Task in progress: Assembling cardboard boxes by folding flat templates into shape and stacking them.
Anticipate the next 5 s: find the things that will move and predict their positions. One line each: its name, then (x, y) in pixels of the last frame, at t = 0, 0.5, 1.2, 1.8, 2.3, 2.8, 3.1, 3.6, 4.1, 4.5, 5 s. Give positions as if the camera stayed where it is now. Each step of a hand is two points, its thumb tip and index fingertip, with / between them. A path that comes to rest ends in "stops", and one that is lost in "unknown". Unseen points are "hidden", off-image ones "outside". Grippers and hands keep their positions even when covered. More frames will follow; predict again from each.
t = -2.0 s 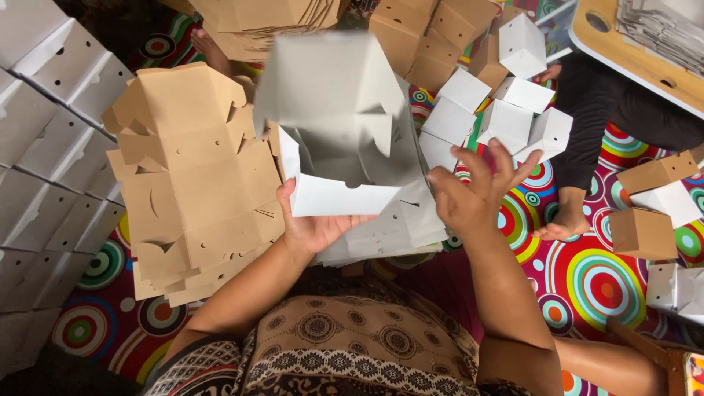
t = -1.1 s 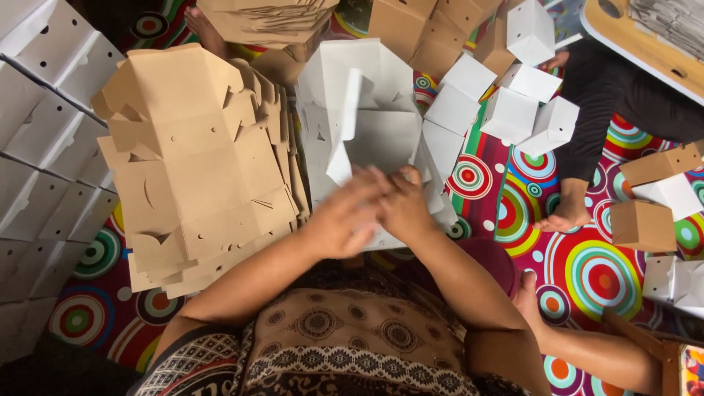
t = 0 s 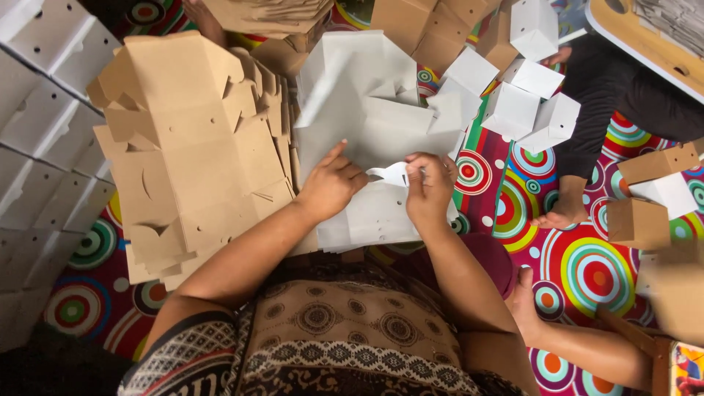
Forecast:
white cardboard box: (376, 126) (405, 116) (401, 118) (392, 109) (361, 82) stops
white cardboard box: (449, 144) (449, 144) (449, 144) (439, 141) (507, 97) (386, 164) (370, 168) (365, 168) (393, 169) (375, 153) (354, 147)
left hand: (364, 173)/(361, 179) (322, 99)/(323, 100) (392, 179)/(391, 146) (382, 225)/(390, 185) (399, 196)/(383, 145) (349, 177)/(381, 168) (359, 172)/(352, 156) (313, 157)/(348, 166) (323, 174)/(356, 181) (305, 167)/(355, 173) (287, 171)/(331, 149)
right hand: (410, 162)/(409, 169) (407, 207)/(399, 192) (482, 140)/(476, 133) (464, 158)/(455, 140) (549, 122)/(546, 116) (458, 161)/(450, 156) (414, 177)/(408, 175) (413, 173)/(465, 128) (484, 132)/(536, 113) (437, 151)/(436, 153) (434, 163)/(440, 163)

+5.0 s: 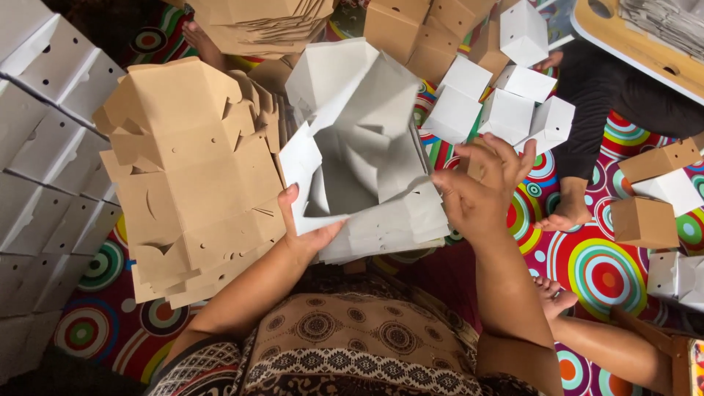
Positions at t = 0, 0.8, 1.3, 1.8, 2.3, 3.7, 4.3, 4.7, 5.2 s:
white cardboard box: (352, 160) (363, 129) (363, 131) (392, 124) (410, 119) (344, 79) stops
brown cardboard box: (477, 165) (477, 165) (477, 165) (477, 165) (477, 165) (366, 179) (334, 144) (350, 151) (304, 116)
left hand: (288, 186)/(330, 162) (352, 177)/(356, 179) (349, 174)/(354, 178) (331, 93)/(331, 95) (389, 190)/(387, 156) (324, 216)/(309, 140) (268, 170)/(297, 153) (292, 198)/(319, 175) (355, 202)/(250, 182)
right hand: (429, 171)/(434, 171) (377, 186)/(377, 190) (385, 193)/(396, 173) (366, 212)/(368, 202) (465, 152)/(462, 146) (435, 191)/(430, 187) (383, 206)/(393, 206) (348, 223)/(365, 213) (332, 170)/(331, 143)

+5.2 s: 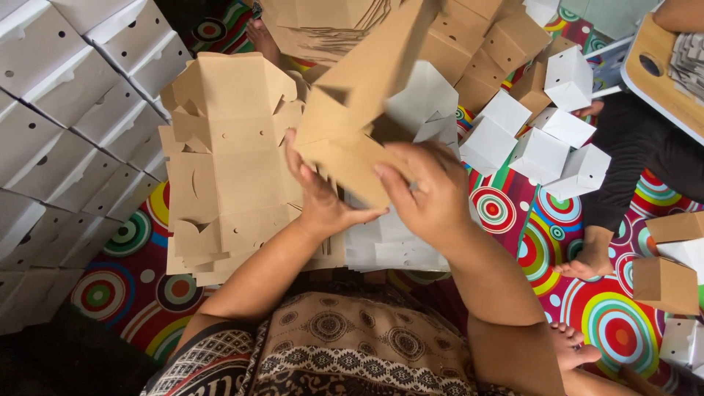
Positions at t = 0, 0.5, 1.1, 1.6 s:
brown cardboard box: (357, 116) (343, 121) (358, 114) (281, 93)
left hand: (388, 206)/(300, 170) (326, 167)/(327, 158) (288, 104)/(286, 99) (186, 86)/(191, 38)
right hand: (379, 171)/(384, 145) (362, 159)/(357, 166) (447, 142)/(446, 136) (300, 167)/(300, 164)

